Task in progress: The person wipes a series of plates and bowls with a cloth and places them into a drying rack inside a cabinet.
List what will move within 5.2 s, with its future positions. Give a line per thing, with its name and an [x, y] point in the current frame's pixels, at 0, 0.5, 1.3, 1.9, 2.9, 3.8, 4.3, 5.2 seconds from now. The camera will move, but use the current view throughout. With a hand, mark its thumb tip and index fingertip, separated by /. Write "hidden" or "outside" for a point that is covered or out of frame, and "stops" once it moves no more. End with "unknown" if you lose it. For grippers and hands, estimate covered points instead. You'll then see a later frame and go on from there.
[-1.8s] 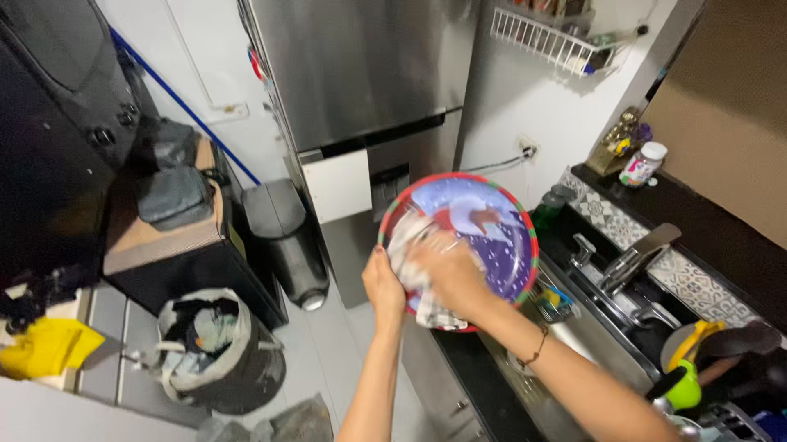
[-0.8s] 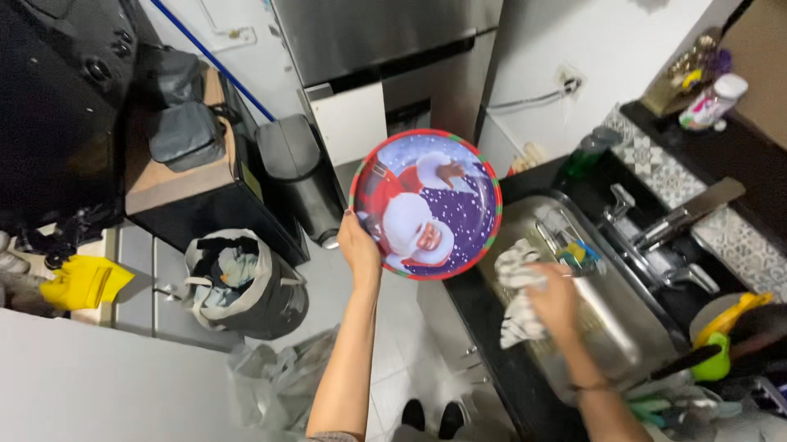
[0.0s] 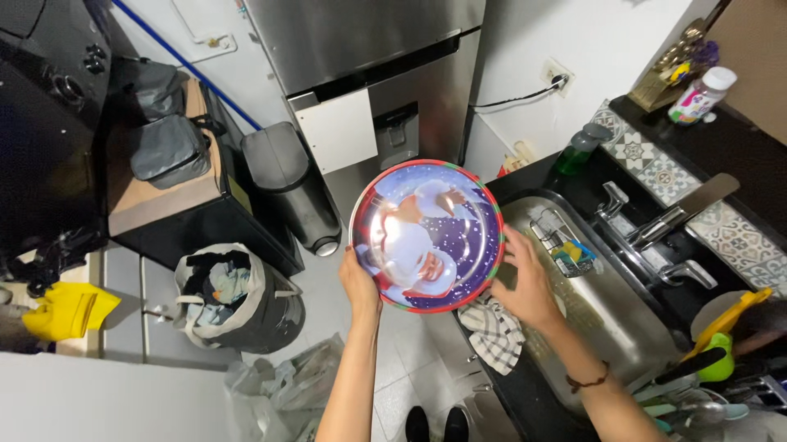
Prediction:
Santa Claus plate: [427, 236] [437, 226] [498, 165] hidden hidden hidden hidden hidden
left hand: [351, 251]/[365, 248] [358, 244]/[377, 241] [378, 186]/[389, 173] outside unknown
right hand: [491, 281]/[503, 228] [506, 219]/[515, 207] [634, 196]/[624, 168] unknown

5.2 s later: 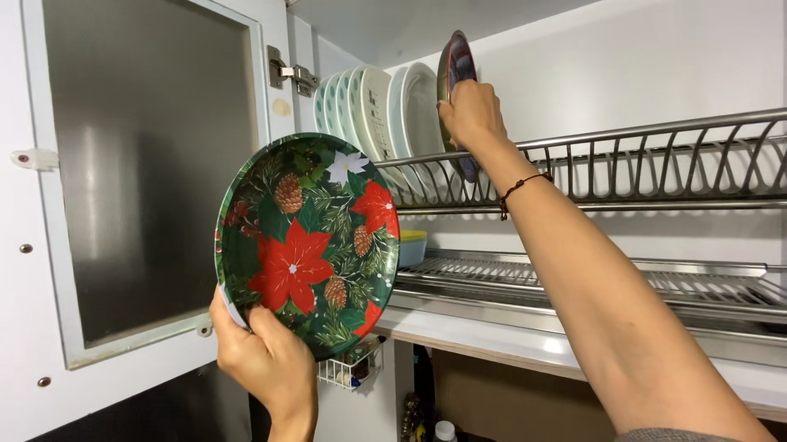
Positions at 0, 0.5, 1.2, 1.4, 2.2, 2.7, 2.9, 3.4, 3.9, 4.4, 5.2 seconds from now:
Santa Claus plate: [456, 81] [450, 81] [450, 79] [442, 115] [446, 64] [446, 64] [446, 64] [446, 64] [449, 38] [448, 46] [435, 92]
green poinsettia plate: [307, 246] [323, 254] [321, 264] [330, 293] [348, 179] [506, 18] [498, 39] [492, 53] [488, 66] [480, 84] [472, 91]
left hand: [252, 316]/[229, 279] [268, 321]/[254, 281] [261, 327]/[253, 298] [258, 355]/[255, 330] [290, 285]/[302, 275] [444, 100]/[439, 73] [466, 93]/[458, 57] [479, 81]/[469, 70] [470, 63]/[463, 43] [468, 68]/[450, 61] [457, 65]/[443, 38]
right hand: [443, 102]/[456, 124] [435, 115]/[448, 130] [433, 93]/[443, 106] [451, 125]/[448, 111] [462, 155]/[485, 101] [504, 104]/[548, 61] [512, 46]/[517, 63] [505, 43]/[493, 81] [505, 56]/[495, 84] [503, 52]/[501, 79] [484, 75]/[495, 93]

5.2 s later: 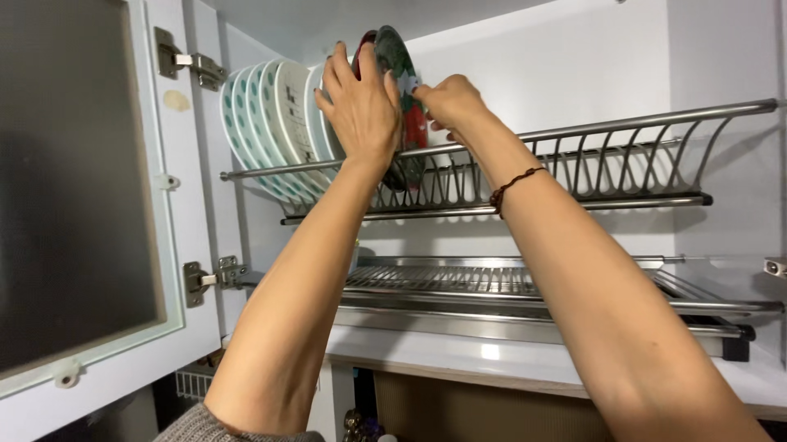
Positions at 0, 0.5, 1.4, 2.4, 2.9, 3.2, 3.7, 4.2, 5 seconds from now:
Santa Claus plate: [366, 52] [366, 52] [366, 52] [366, 52] [366, 52] [366, 52] [366, 52] [360, 89] [362, 73]
green poinsettia plate: [401, 104] [393, 103] [393, 103] [393, 103] [393, 103] [393, 103] [393, 103] [403, 92] [396, 71]
plain white deep plate: [312, 123] [312, 123] [315, 115] [294, 102] [209, 52] [276, 42] [344, 63] [328, 75] [339, 124]
left hand: [385, 77]/[369, 48] [395, 114]/[352, 77] [301, 129]/[308, 126] [248, 55]/[245, 64] [177, 97]/[159, 77] [249, 81]/[232, 55] [328, 79]/[331, 75] [339, 94]/[325, 70] [358, 114]/[363, 79]
right hand: [414, 89]/[426, 107] [424, 88]/[418, 95] [425, 82]/[413, 84] [429, 93]/[416, 94] [415, 73]/[424, 55] [406, 83]/[421, 68] [391, 64]/[420, 56] [403, 58]/[408, 53] [375, 95]/[400, 107]

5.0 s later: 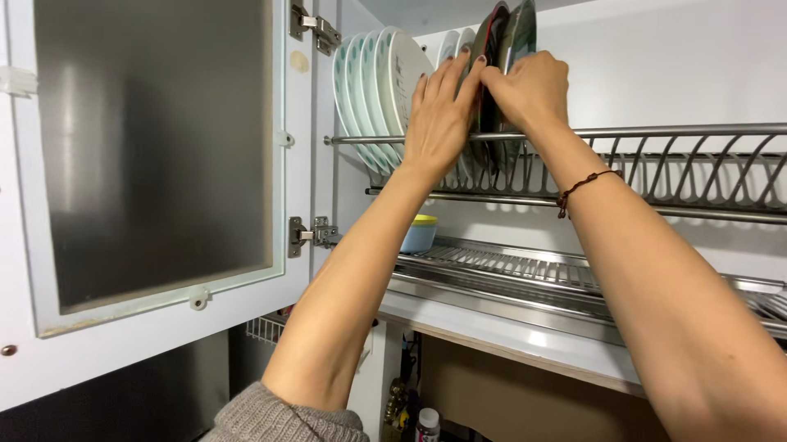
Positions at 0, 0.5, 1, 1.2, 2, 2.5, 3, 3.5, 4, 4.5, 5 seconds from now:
Santa Claus plate: [489, 55] [477, 88] [477, 88] [477, 88] [477, 88] [477, 88] [477, 88] [477, 88] hidden hidden hidden
green poinsettia plate: [519, 55] [507, 73] [505, 85] [505, 85] [505, 85] [505, 85] [505, 85] [505, 85] hidden hidden hidden
left hand: [469, 96]/[480, 60] [450, 129]/[435, 83] [358, 106]/[372, 95] [366, 90]/[378, 85] [394, 77]/[393, 84] [389, 79]/[393, 79] [402, 107]/[375, 72] [412, 171]/[392, 127] outside unknown
right hand: [492, 78]/[521, 94] [510, 67]/[516, 77] [525, 42]/[562, 37] [516, 42]/[546, 43] [521, 41]/[545, 49] [524, 45]/[548, 51] [518, 46]/[546, 39] [519, 57]/[544, 32] [614, 339]/[617, 314] outside outside

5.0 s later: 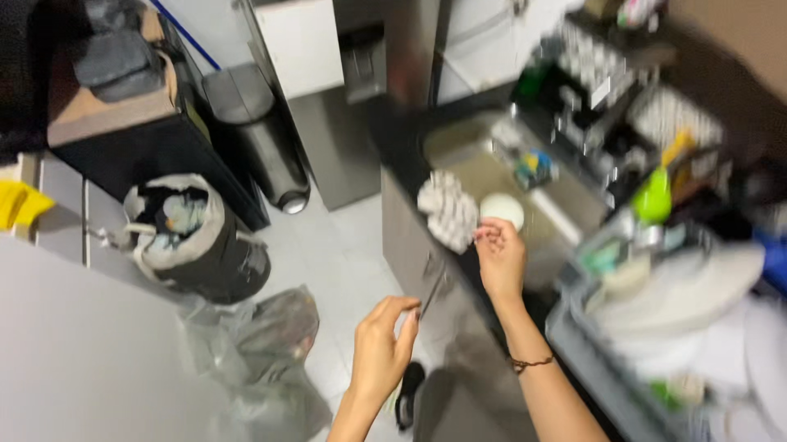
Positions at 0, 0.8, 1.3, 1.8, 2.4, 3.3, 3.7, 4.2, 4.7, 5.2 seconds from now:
white square plate with black pattern: hidden [687, 294] [687, 294] [662, 253] [700, 259] [591, 326] [523, 401] [482, 354] [450, 220] [421, 42]
left hand: [413, 313]/[420, 305] outside outside [616, 292]/[611, 276] [653, 299]/[652, 295] [478, 358]/[481, 348] outside outside/[434, 404] [354, 270]/[370, 241] [323, 42]/[352, 54]
right hand: [481, 235]/[483, 224] outside outside [701, 220]/[697, 205] [747, 218]/[719, 219] [673, 280]/[646, 271] [593, 337]/[570, 331] [569, 283]/[526, 272] [561, 142]/[526, 155] outside

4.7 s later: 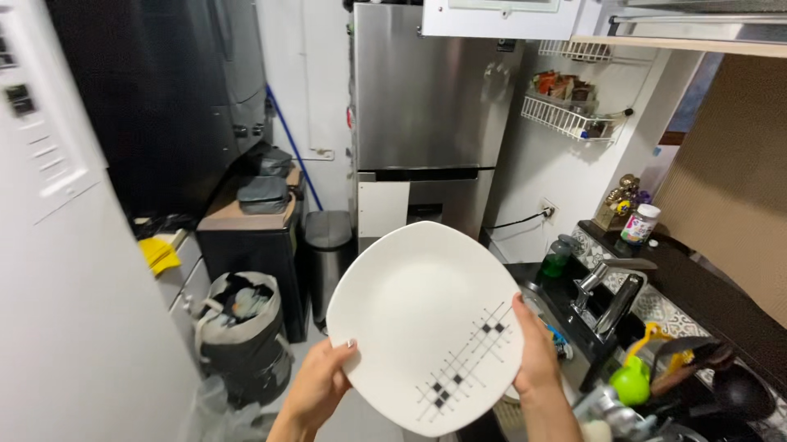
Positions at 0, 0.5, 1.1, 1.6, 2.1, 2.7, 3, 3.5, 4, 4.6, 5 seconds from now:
white square plate with black pattern: [425, 327] [435, 223] outside outside outside outside outside outside outside hidden hidden
left hand: [354, 341]/[373, 331] [384, 213]/[400, 221] outside outside outside outside outside outside outside [487, 128]/[499, 132] [405, 356]/[406, 349]
right hand: [512, 298]/[493, 304] [511, 197]/[501, 205] outside outside outside outside outside outside outside [601, 124]/[626, 112] [515, 245]/[525, 232]

